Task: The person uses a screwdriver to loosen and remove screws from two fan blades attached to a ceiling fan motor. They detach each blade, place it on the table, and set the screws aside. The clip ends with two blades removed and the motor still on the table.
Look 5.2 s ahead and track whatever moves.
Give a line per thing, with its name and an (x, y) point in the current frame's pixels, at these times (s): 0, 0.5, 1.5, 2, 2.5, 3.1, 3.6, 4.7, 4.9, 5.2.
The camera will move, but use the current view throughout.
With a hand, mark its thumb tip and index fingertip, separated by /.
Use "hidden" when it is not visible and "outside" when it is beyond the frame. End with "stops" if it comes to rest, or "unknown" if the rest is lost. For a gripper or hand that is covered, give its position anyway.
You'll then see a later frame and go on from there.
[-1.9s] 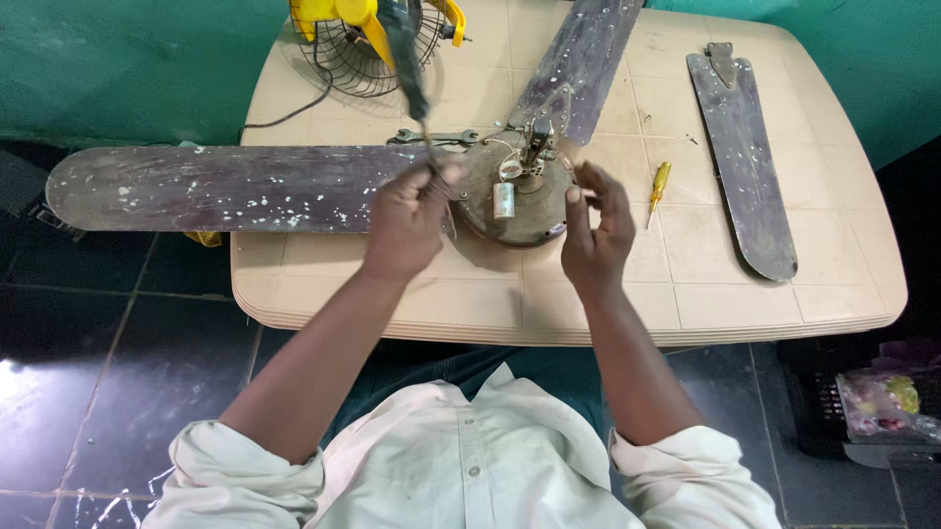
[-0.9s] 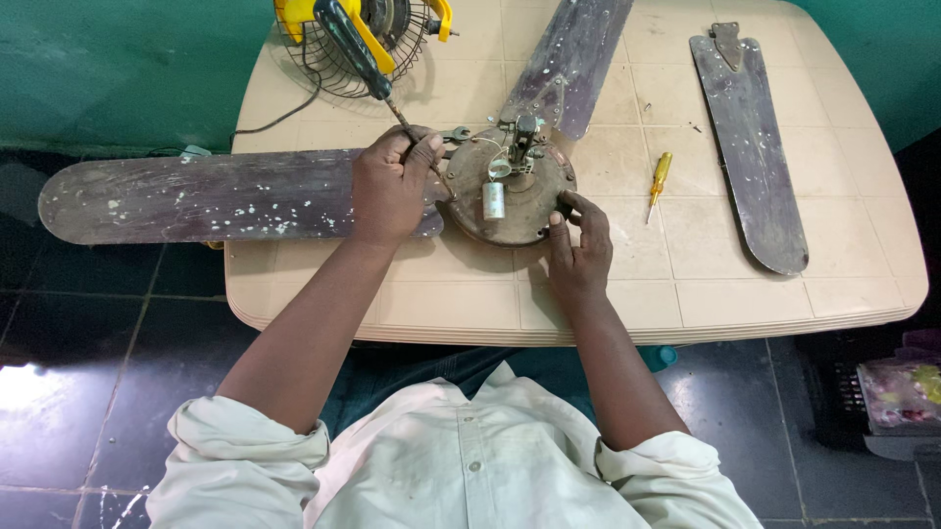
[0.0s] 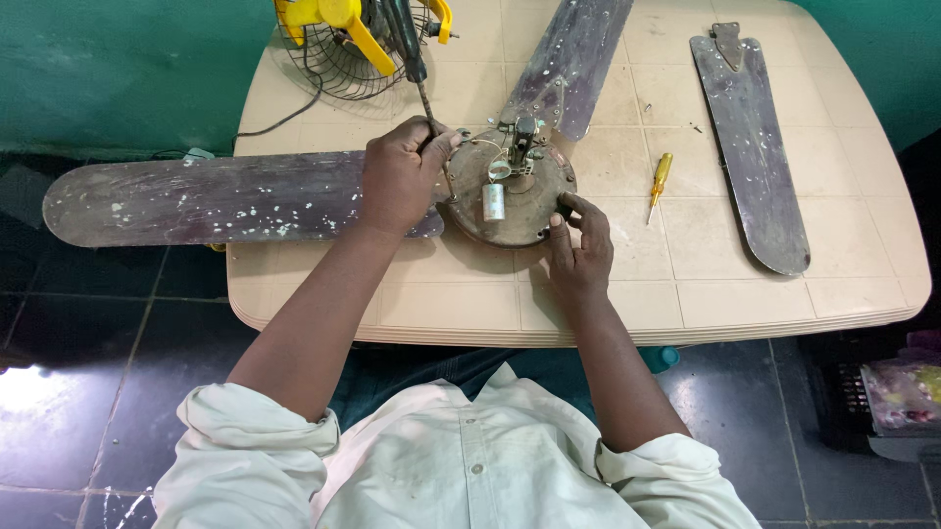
long black-handled screwdriver: (419, 84) (441, 87) (452, 92) (448, 92) (425, 100) (453, 89) (452, 86) (451, 67) stops
left hand: (455, 136)/(450, 142) (469, 139)/(453, 151) (464, 152)/(455, 147) (466, 154)/(446, 159) (453, 158)/(439, 159) (456, 145)/(454, 134) (456, 146)/(452, 139) (453, 137)/(442, 138) stops
right hand: (554, 216)/(566, 197) (556, 217)/(566, 197) outside/(437, 20) outside/(416, 22) (399, 57)/(403, 23) (437, 63)/(451, 33) (439, 62)/(447, 33) (442, 46)/(448, 30) (446, 40)/(451, 30) (437, 41)/(443, 33)

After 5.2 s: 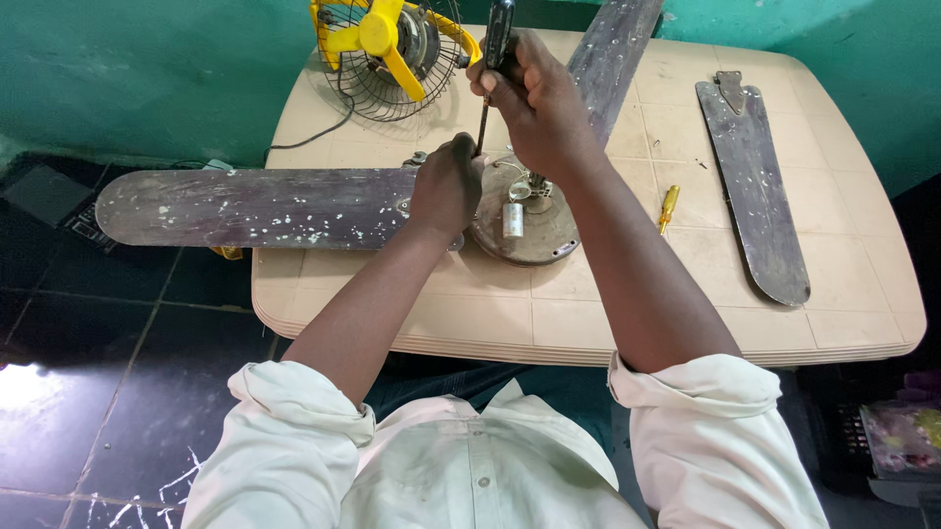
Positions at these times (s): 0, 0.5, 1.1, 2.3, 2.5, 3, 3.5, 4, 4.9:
long black-handled screwdriver: (488, 94) (488, 93) (492, 94) (493, 102) (564, 103) (655, 218) (618, 230) (605, 222) (605, 222)
paint-speckled fan blade: (285, 209) (285, 209) (285, 209) (285, 209) (285, 209) (296, 215) (293, 215) (285, 217) (256, 209)
left hand: (482, 158)/(469, 158) (485, 157)/(470, 161) (482, 160)/(482, 154) (488, 169)/(472, 163) (462, 193)/(460, 177) (465, 245)/(461, 219) (461, 239)/(455, 230) (411, 253)/(411, 258) (407, 241)/(405, 224)
right hand: (483, 74)/(489, 67) (471, 74)/(472, 60) (490, 72)/(483, 41) (476, 63)/(491, 45) (573, 89)/(591, 58) (640, 243)/(639, 229) (601, 273)/(592, 250) (615, 252)/(613, 242) (476, 221)/(485, 217)

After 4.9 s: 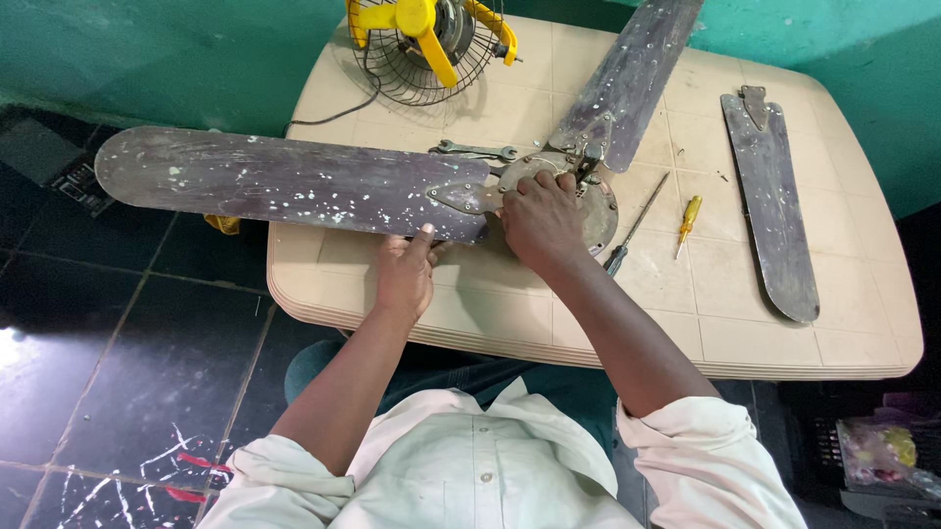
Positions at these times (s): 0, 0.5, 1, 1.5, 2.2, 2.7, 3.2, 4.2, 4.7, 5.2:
left hand: (430, 227)/(428, 210) (429, 226)/(430, 215) (430, 231)/(441, 235) stops
right hand: (501, 214)/(510, 211) (508, 209)/(509, 209) (507, 206)/(509, 203) (512, 207)/(511, 200) (503, 211)/(511, 199) (519, 188)/(514, 176) (510, 197)/(517, 191) (510, 191)/(507, 185) (497, 192)/(507, 187) (505, 187)/(504, 181)

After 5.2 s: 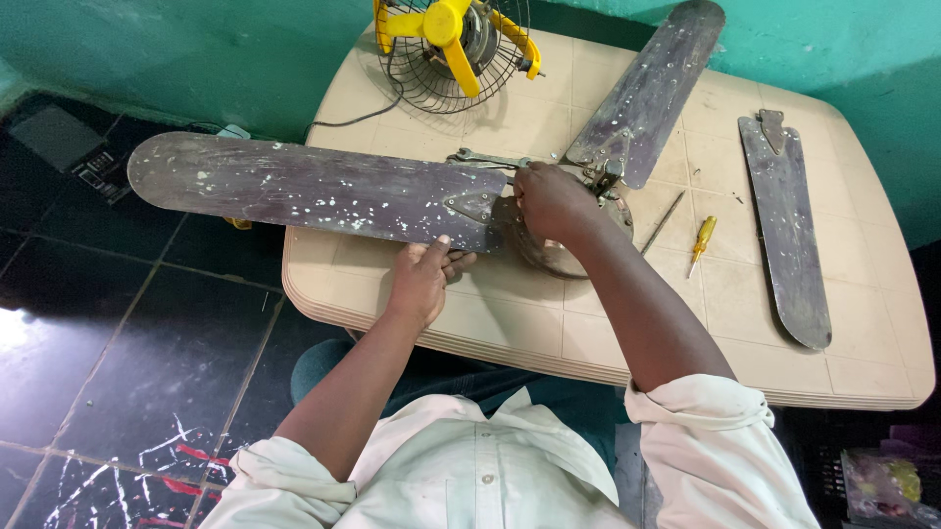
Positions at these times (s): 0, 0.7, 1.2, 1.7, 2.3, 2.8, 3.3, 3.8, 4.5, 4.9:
right hand: (523, 200)/(523, 194) (520, 207)/(530, 197) (529, 211)/(531, 199) (527, 213)/(532, 201) (533, 210)/(525, 195) (521, 205)/(524, 195) (523, 200)/(523, 196) (516, 208)/(508, 199) (523, 214)/(524, 213) (524, 217)/(518, 211)

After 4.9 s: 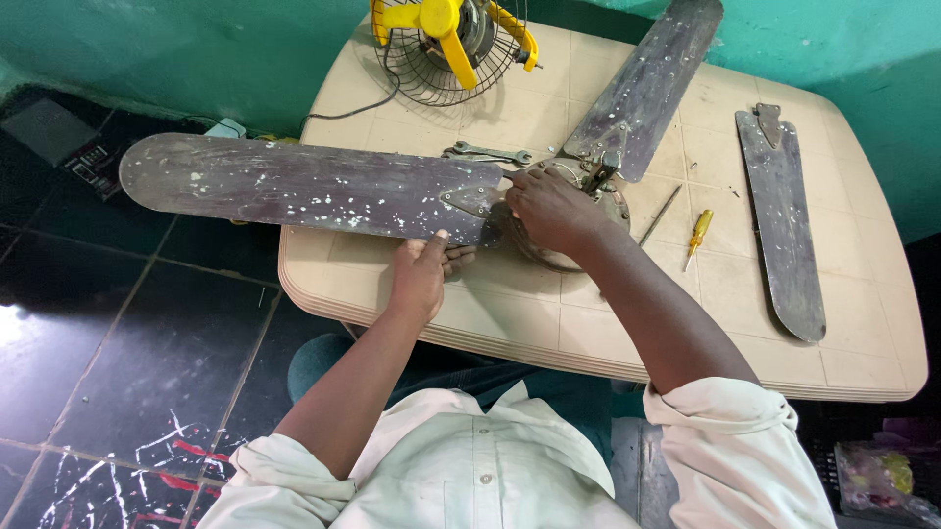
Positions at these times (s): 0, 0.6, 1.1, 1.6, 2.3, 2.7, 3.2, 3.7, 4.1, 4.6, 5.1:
left hand: (442, 231)/(456, 232) (441, 230)/(455, 234) (443, 230)/(458, 233) (442, 229)/(460, 234) (442, 228)/(459, 233) (441, 228)/(457, 234) (442, 228)/(454, 235) (445, 230)/(460, 234) (445, 231)/(463, 236) (425, 221)/(442, 231) (438, 224)/(461, 231)
right hand: (523, 212)/(517, 206) (520, 210)/(531, 211) (520, 207)/(524, 205) (520, 204)/(525, 203) (524, 208)/(527, 210) (529, 204)/(522, 203) (520, 210)/(526, 212) (525, 208)/(535, 212) (518, 209)/(524, 204) stops

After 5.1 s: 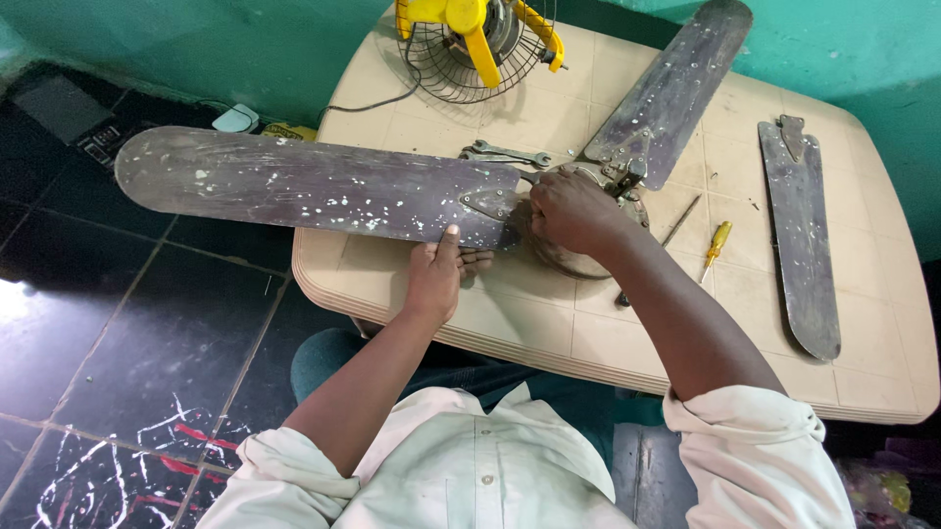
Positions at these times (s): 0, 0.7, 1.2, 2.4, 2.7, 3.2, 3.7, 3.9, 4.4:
paint-speckled fan blade: (322, 185) (335, 185) (334, 185) (328, 188) (346, 194) (363, 200) (369, 202) stops
left hand: (451, 225)/(474, 232) (446, 222)/(461, 231) (445, 219)/(463, 237) (523, 219)/(523, 217) (522, 221)/(529, 214) (532, 218)/(534, 205) (532, 217)/(535, 210) (523, 227)/(537, 207) (527, 218)/(529, 208)
right hand: (539, 219)/(542, 209) (537, 212)/(543, 211) (491, 278)/(487, 286) (500, 243)/(493, 243) (503, 242)/(493, 246) (495, 250)/(493, 249) stops

